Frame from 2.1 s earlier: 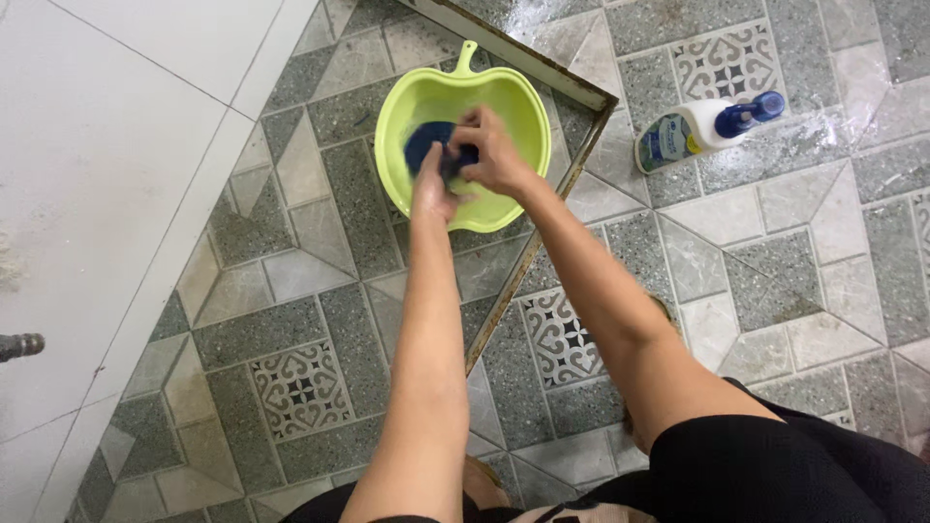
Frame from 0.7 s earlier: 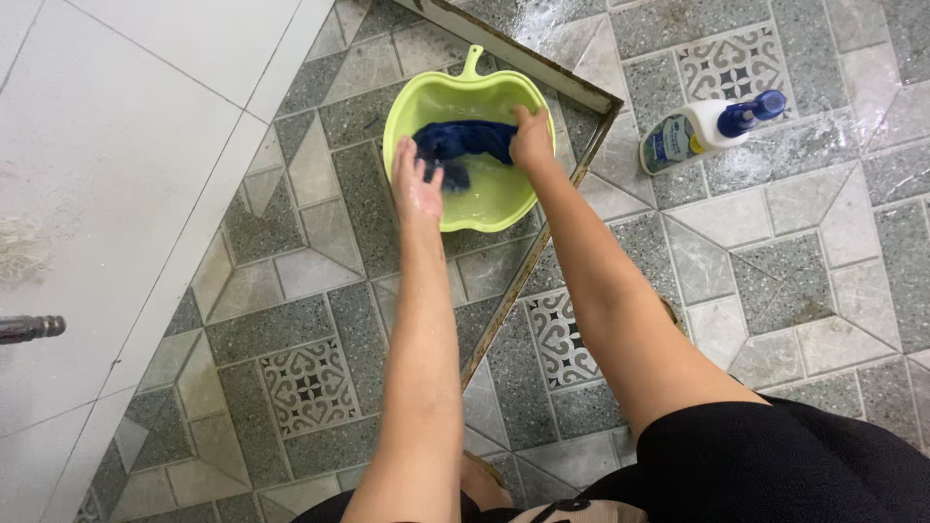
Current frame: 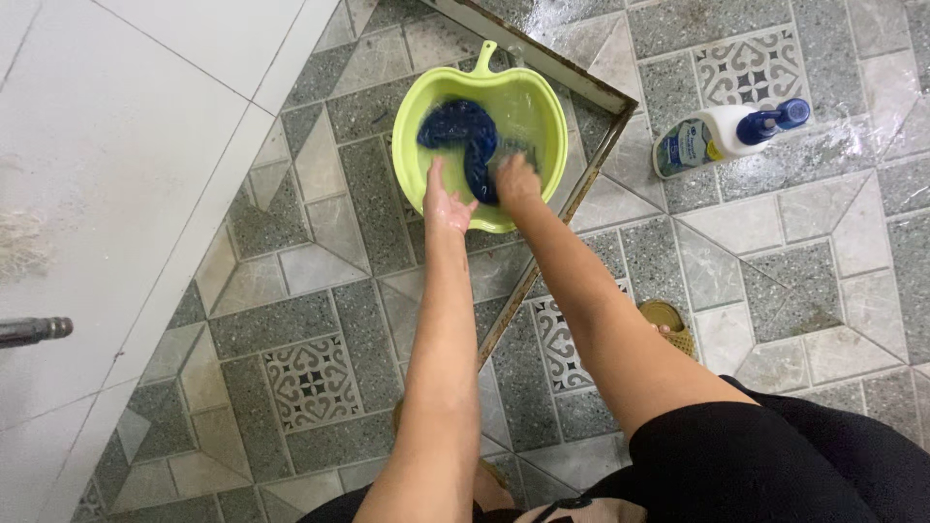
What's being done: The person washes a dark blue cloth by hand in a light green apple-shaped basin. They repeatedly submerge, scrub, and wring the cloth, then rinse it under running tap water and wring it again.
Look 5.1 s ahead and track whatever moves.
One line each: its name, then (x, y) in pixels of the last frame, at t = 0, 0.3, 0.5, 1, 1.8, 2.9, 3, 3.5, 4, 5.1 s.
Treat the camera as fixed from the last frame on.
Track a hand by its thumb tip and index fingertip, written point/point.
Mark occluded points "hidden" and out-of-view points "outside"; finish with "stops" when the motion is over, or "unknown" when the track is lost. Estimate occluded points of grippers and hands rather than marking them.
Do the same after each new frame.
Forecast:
dark blue cloth: (471, 138) (462, 150) (453, 138) (442, 145) (426, 139) (462, 166) (455, 178) (464, 171) (434, 155) (435, 138)
left hand: (437, 161)/(438, 160) (436, 157)/(447, 149) (436, 153)/(448, 144) (427, 136)/(454, 133) (392, 119)/(423, 122) (423, 170)/(419, 171) (421, 175)/(416, 176) (415, 172)/(421, 168) (405, 149)/(432, 142) (396, 130)/(364, 115)
right hand: (508, 180)/(509, 163) (500, 175)/(501, 159) (450, 186)/(448, 162) (452, 127)/(459, 115) (423, 147)/(435, 144) (455, 195)/(443, 181) (462, 184)/(451, 169) (452, 181)/(450, 171) (421, 210)/(417, 190) (460, 119)/(466, 116)

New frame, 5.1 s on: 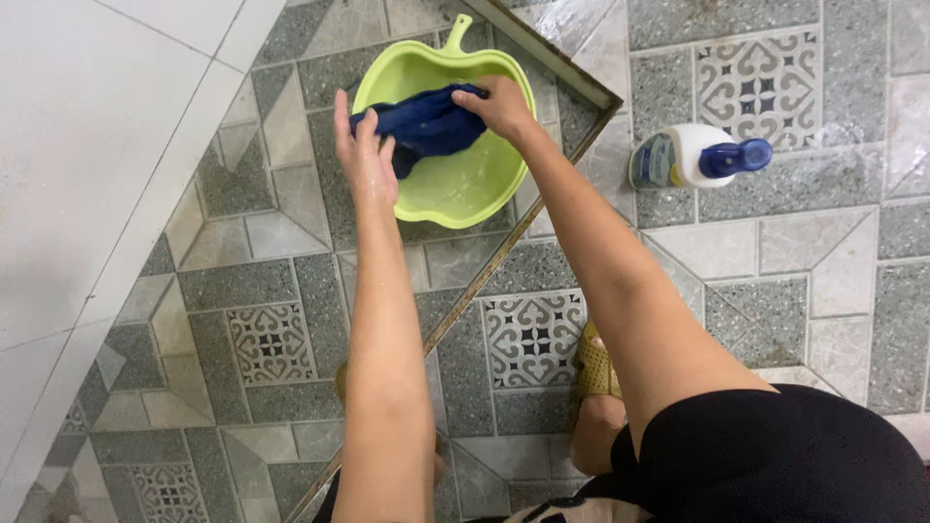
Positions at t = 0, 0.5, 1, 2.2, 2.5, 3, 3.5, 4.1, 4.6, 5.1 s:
dark blue cloth: (424, 123) (432, 134) (394, 129) (452, 126) (448, 131) (433, 138) (403, 145) (373, 154) (406, 117) (444, 120)
left hand: (373, 118)/(343, 95) (401, 158)/(391, 142) (383, 122)/(400, 105) (400, 106)/(418, 102) (408, 130)/(416, 124) (417, 137)/(414, 129) (394, 118)/(420, 105) (369, 89)/(407, 88) (357, 87)/(379, 100) (418, 132)/(411, 120)
right hand: (458, 102)/(468, 95) (483, 158)/(466, 126) (381, 134)/(396, 115) (469, 65)/(480, 95) (490, 106)/(500, 79) (473, 161)/(463, 143) (414, 159)/(392, 136) (351, 194)/(366, 128) (397, 79)/(415, 86) (442, 100)/(470, 52)

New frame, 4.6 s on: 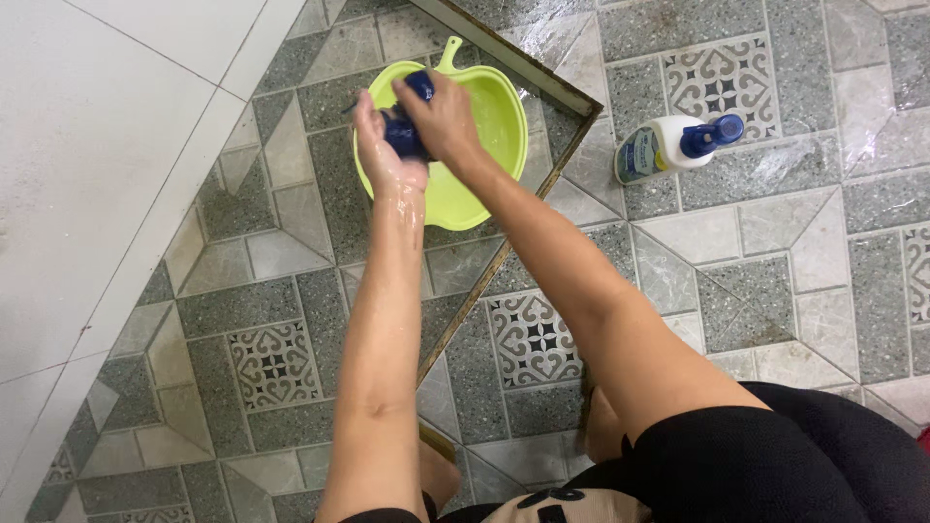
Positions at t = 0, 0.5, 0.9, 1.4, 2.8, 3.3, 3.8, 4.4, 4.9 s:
dark blue cloth: (407, 123) (438, 128) (439, 141) (438, 136) (420, 127) (434, 145) (435, 138) (410, 159) (436, 136)
left hand: (361, 98)/(381, 110) (417, 139)/(409, 129) (370, 146)/(357, 135) (437, 162)/(432, 156) (377, 104)/(383, 107) (429, 158)/(428, 153) (393, 151)/(409, 137) (383, 132)/(403, 133) (379, 104)/(385, 109)
right hand: (399, 88)/(412, 97) (435, 111)/(456, 70) (479, 128)/(475, 67) (474, 174)/(462, 168) (447, 91)/(453, 110) (460, 192)/(455, 184) (420, 178)/(413, 167) (415, 141)/(425, 148) (468, 106)/(484, 121)

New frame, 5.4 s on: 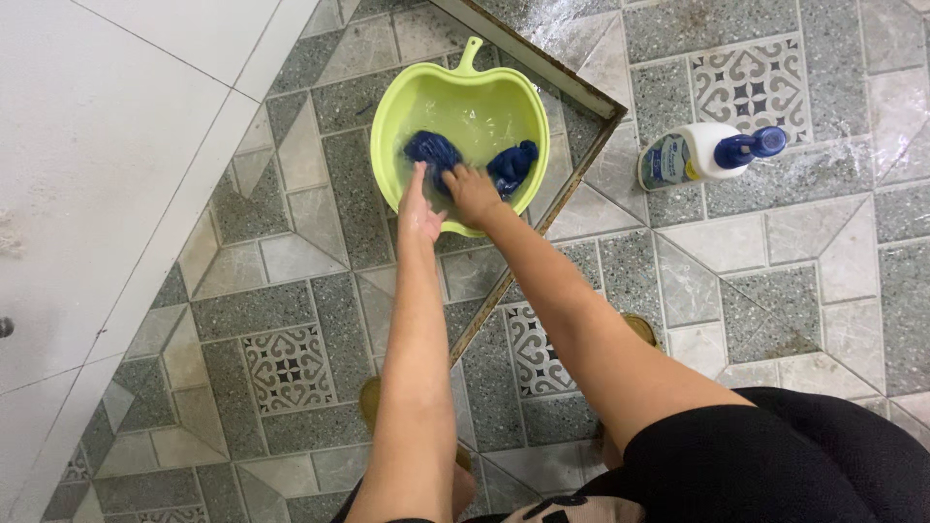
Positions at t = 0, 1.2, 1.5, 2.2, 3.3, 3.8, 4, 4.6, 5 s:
dark blue cloth: (456, 167) (409, 157) (421, 151) (450, 160) (428, 174) (431, 176) (445, 167) (451, 167) (440, 164)
left hand: (416, 163)/(420, 162) (376, 124)/(398, 129) (393, 134)/(406, 126) (415, 170)/(410, 160) (406, 175)/(430, 158) (403, 158)/(434, 149) (400, 147)/(421, 148) (443, 189)/(425, 176) (443, 183)/(433, 184)
right hand: (454, 207)/(447, 170) (403, 174)/(418, 161) (426, 118)/(436, 119) (488, 190)/(484, 178) (384, 264)/(384, 244) (426, 122)/(438, 134) (434, 109)/(452, 122) (497, 168)/(496, 131) (493, 197)/(480, 184)

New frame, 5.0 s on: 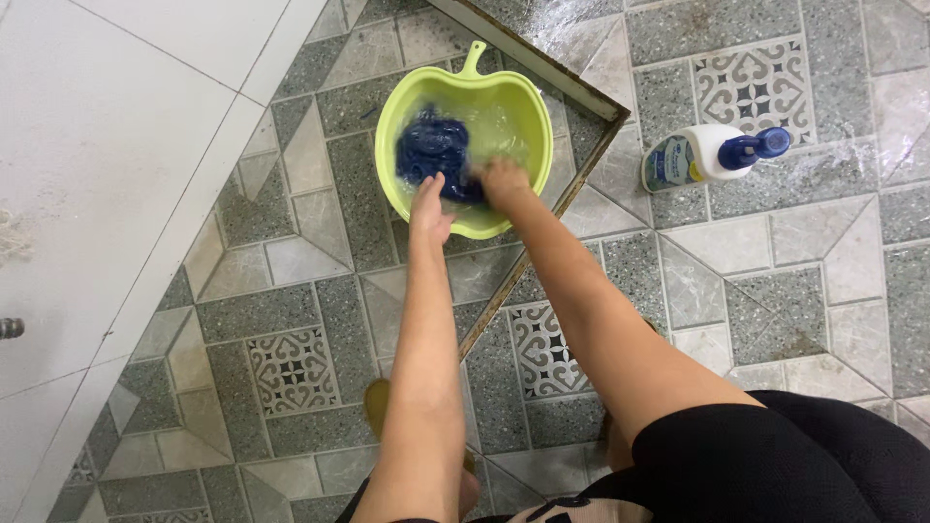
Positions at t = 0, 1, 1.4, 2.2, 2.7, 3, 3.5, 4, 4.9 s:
dark blue cloth: (437, 155) (422, 164) (441, 151) (434, 159) (434, 175) (411, 164) (434, 162) (445, 147) (443, 162)
left hand: (440, 173)/(430, 176) (374, 146)/(406, 146) (375, 135)/(394, 150) (435, 171)/(427, 169) (401, 157)/(422, 140) (384, 153)/(418, 136) (400, 138)/(418, 129) (452, 179)/(434, 158) (421, 152)/(436, 149)
right hand: (490, 187)/(477, 174) (421, 135)/(432, 139) (468, 92)/(466, 112) (470, 193)/(471, 181) (379, 209)/(392, 187) (376, 204)/(389, 196) (438, 81)/(451, 102) (492, 130)/(500, 98) (440, 175)/(444, 168)

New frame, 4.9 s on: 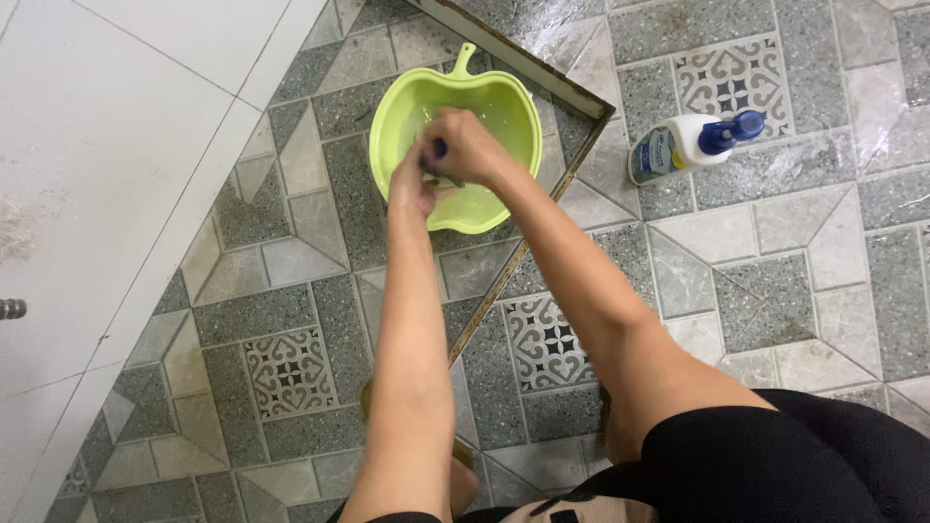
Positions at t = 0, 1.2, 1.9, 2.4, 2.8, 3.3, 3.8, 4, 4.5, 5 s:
dark blue cloth: (439, 151) (425, 153) (456, 165) (454, 172) (402, 186) (410, 133) (447, 152) (447, 144) (434, 166) (441, 183)
left hand: (417, 143)/(431, 142) (378, 133)/(400, 126) (450, 197)/(410, 175) (420, 153)/(412, 153) (388, 139)/(406, 129) (379, 123)/(410, 124) (422, 129)/(418, 133) (423, 138)/(399, 124) (419, 165)/(415, 159) (402, 151)/(422, 156)
right hand: (436, 161)/(440, 154) (430, 108)/(444, 127) (466, 169)/(469, 167) (450, 159)/(452, 153) (378, 163)/(395, 159) (394, 148)/(409, 142) (447, 90)/(460, 107) (478, 100)/(497, 94) (477, 206)/(462, 186) (437, 187)/(432, 182)

